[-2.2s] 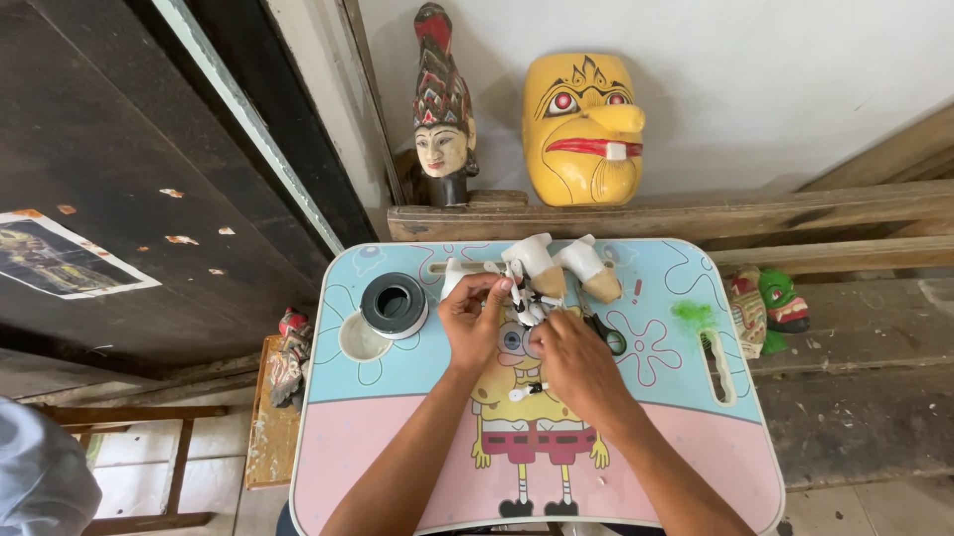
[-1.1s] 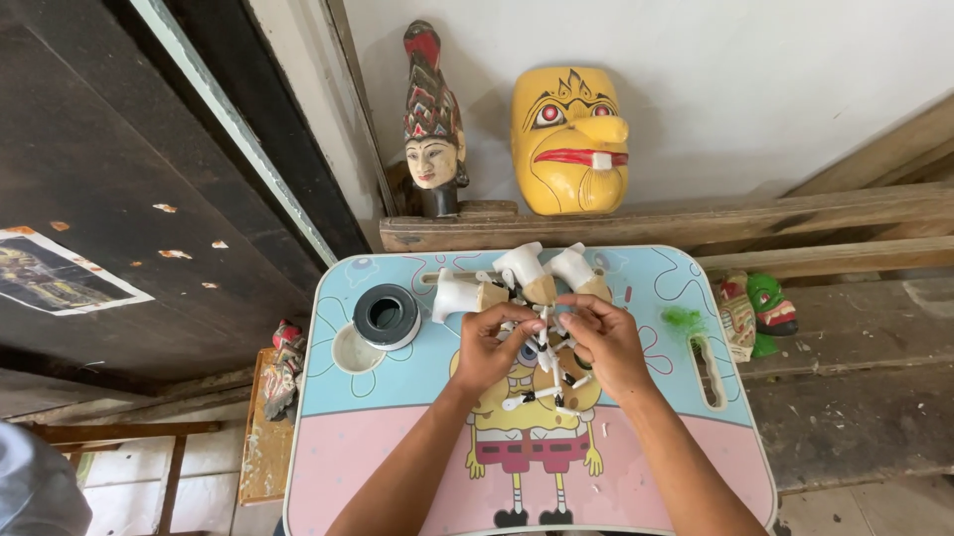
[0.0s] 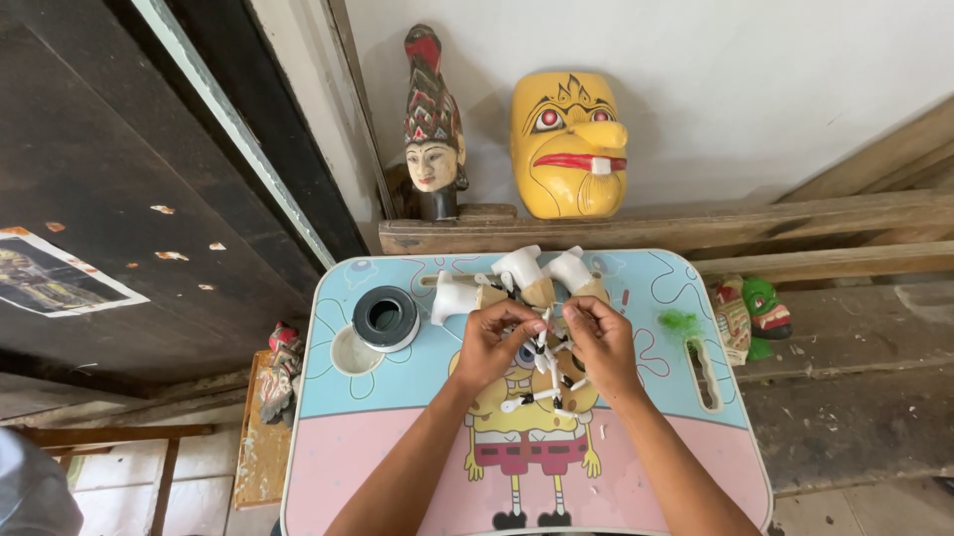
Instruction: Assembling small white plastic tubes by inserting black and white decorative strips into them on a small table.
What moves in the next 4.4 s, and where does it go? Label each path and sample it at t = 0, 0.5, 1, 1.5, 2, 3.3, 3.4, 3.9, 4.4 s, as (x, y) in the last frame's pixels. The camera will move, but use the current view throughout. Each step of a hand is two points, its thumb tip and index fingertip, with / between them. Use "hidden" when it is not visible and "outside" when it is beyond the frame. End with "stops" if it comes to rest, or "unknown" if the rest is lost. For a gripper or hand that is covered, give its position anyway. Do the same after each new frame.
right hand: (568, 309)/(559, 313) (571, 314)/(565, 314) (559, 324)/(548, 331) (568, 319)/(563, 321) (578, 308)/(566, 294) (569, 311)/(559, 313) stops

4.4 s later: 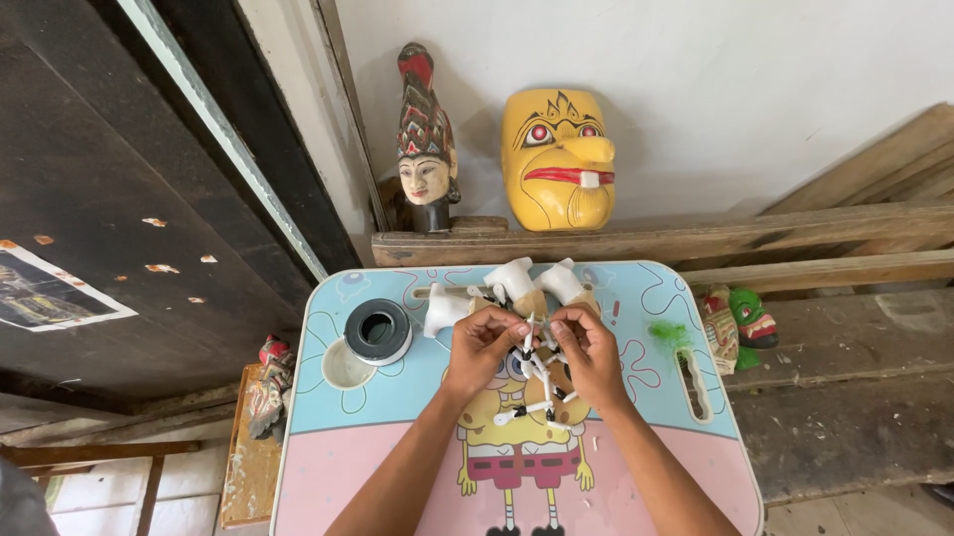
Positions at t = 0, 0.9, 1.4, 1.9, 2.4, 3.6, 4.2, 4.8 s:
left hand: (536, 326)/(532, 323) (539, 336)/(535, 334) (530, 325)/(526, 330) (531, 332)/(523, 338) (532, 331)/(524, 334) (546, 342)/(537, 344) (542, 348)/(533, 347) (526, 326)/(517, 329)
right hand: (558, 317)/(551, 321) (553, 326)/(546, 322) (565, 320)/(560, 319) (556, 327)/(547, 329) (557, 326)/(550, 324) (549, 333)/(544, 333) (542, 334)/(537, 330) (519, 366)/(533, 341)

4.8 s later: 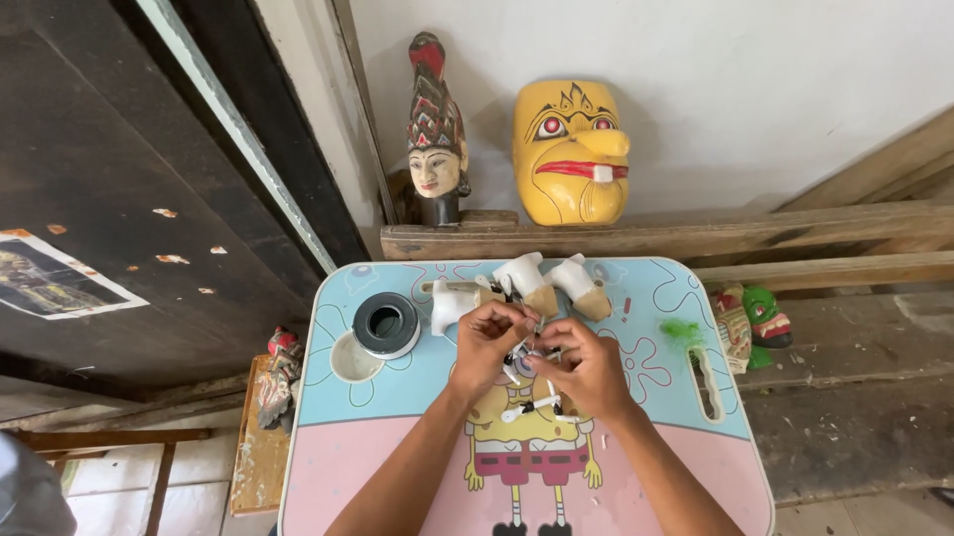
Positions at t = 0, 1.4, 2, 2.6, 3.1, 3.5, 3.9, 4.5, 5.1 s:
white jointed tube piece with black bands: (529, 342) (547, 342) (563, 349) (546, 353) (549, 359) (553, 350) stops
left hand: (536, 322)/(526, 325) (555, 345)/(546, 344) (559, 342)/(551, 342) (558, 344)/(556, 319) (555, 335)/(556, 328) (550, 327)/(550, 322) (549, 326)/(549, 319) (551, 323)/(554, 318) (551, 333)/(551, 310)
right hand: (529, 362)/(542, 337) (553, 331)/(547, 329) (590, 310)/(582, 313) (557, 337)/(558, 323) (556, 339)/(551, 333) (561, 329)/(553, 325) stops

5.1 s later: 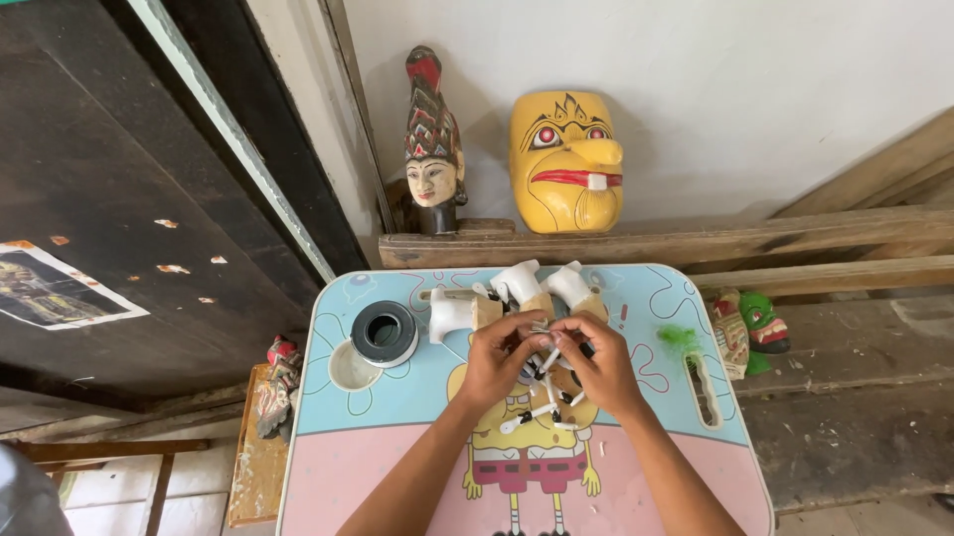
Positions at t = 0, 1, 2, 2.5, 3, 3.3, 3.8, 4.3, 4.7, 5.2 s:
left hand: (548, 340)/(547, 317) (540, 323)/(541, 325) (533, 321)/(534, 325) (535, 321)/(533, 328) (548, 331)/(550, 338) (546, 332)/(547, 340) (549, 333)/(554, 325) (547, 336)/(546, 335) stops

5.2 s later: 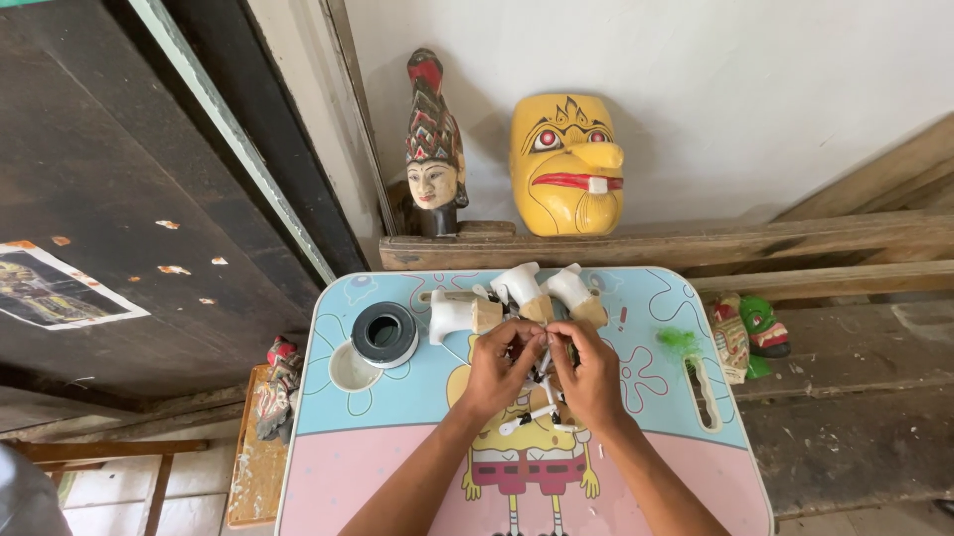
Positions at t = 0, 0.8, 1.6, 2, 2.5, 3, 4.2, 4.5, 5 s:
left hand: (546, 337)/(547, 337) (548, 336)/(547, 336) (545, 339)/(545, 334) (547, 338)/(549, 328) (547, 339)/(551, 329) (547, 335)/(552, 326) (536, 322)/(539, 321) (528, 318)/(534, 319) (536, 332)/(533, 316)

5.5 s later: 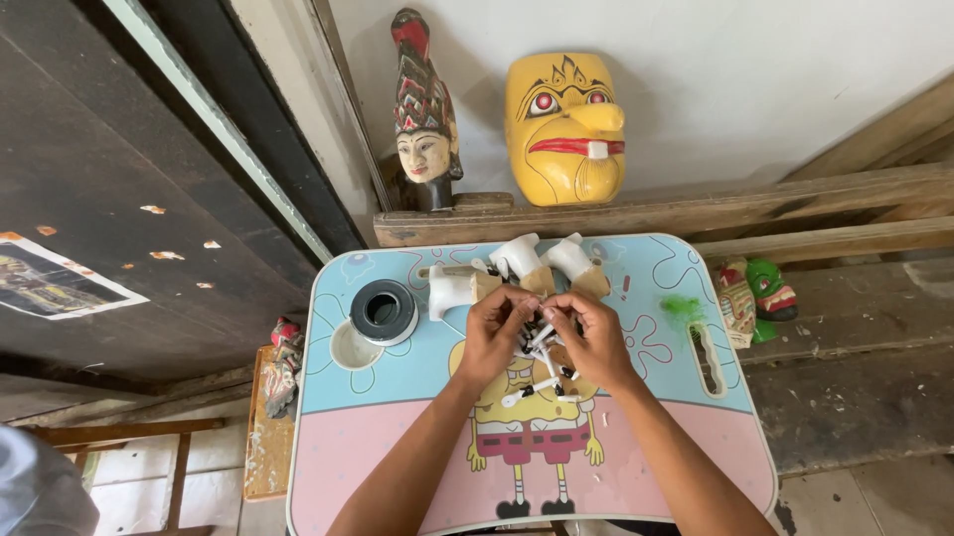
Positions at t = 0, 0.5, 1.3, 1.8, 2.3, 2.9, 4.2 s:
white jointed tube piece with black bands: (544, 332) (557, 321) (546, 317) (583, 327) (598, 323) (605, 326) (579, 330)
white jointed tube piece with black bands: hidden hidden hidden (543, 317) (519, 325) (540, 342) hidden
left hand: (538, 301)/(545, 300) (560, 321)/(564, 300) (544, 308)/(548, 294) (534, 302)/(541, 295) (512, 289)/(517, 283) (544, 309)/(555, 304) (545, 313)/(551, 310)
right hand: (549, 306)/(540, 307) (574, 292)/(567, 287) (554, 310)/(552, 306) (580, 290)/(577, 287) (588, 288)/(594, 272) (587, 292)/(601, 274) (565, 303)/(556, 303)

